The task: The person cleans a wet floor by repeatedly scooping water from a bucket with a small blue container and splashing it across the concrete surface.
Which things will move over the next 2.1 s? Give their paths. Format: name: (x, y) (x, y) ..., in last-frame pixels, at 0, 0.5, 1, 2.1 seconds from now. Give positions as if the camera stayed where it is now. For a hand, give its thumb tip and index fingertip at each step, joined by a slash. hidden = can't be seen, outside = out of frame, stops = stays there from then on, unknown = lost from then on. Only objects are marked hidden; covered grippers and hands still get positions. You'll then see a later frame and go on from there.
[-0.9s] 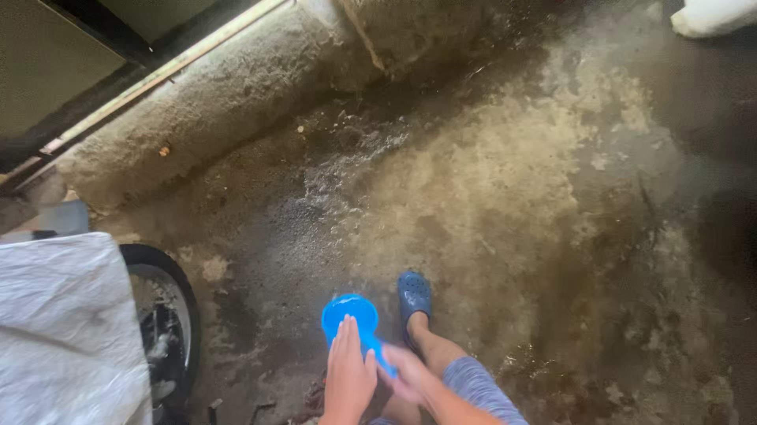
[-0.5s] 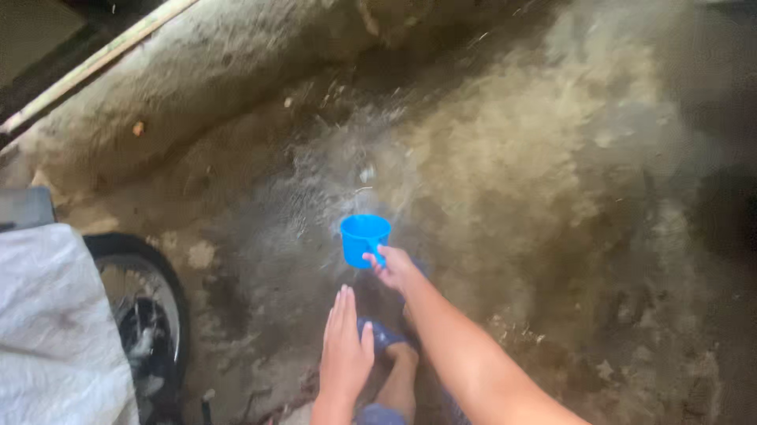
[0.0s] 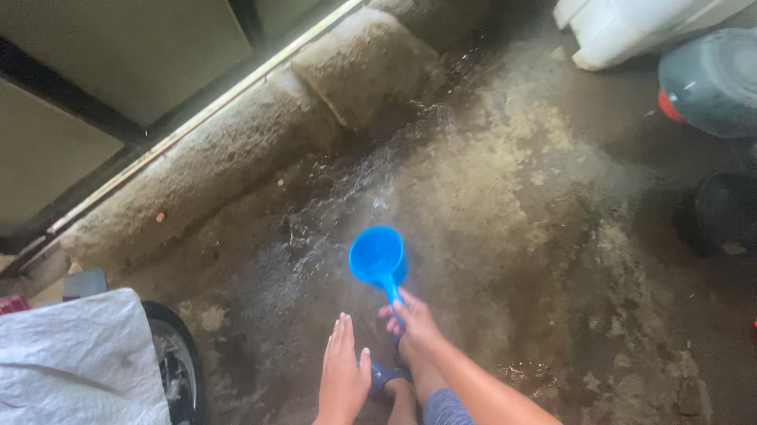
blue plastic water dipper: (378, 259) (400, 351) (474, 189) (657, 253)
left hand: (364, 352)/(344, 317) (396, 349)/(381, 312) (469, 280)/(458, 238) (616, 223)/(633, 195)
right hand: (396, 304)/(392, 289) (412, 323)/(409, 327) (493, 184)/(489, 187) (660, 288)/(645, 282)

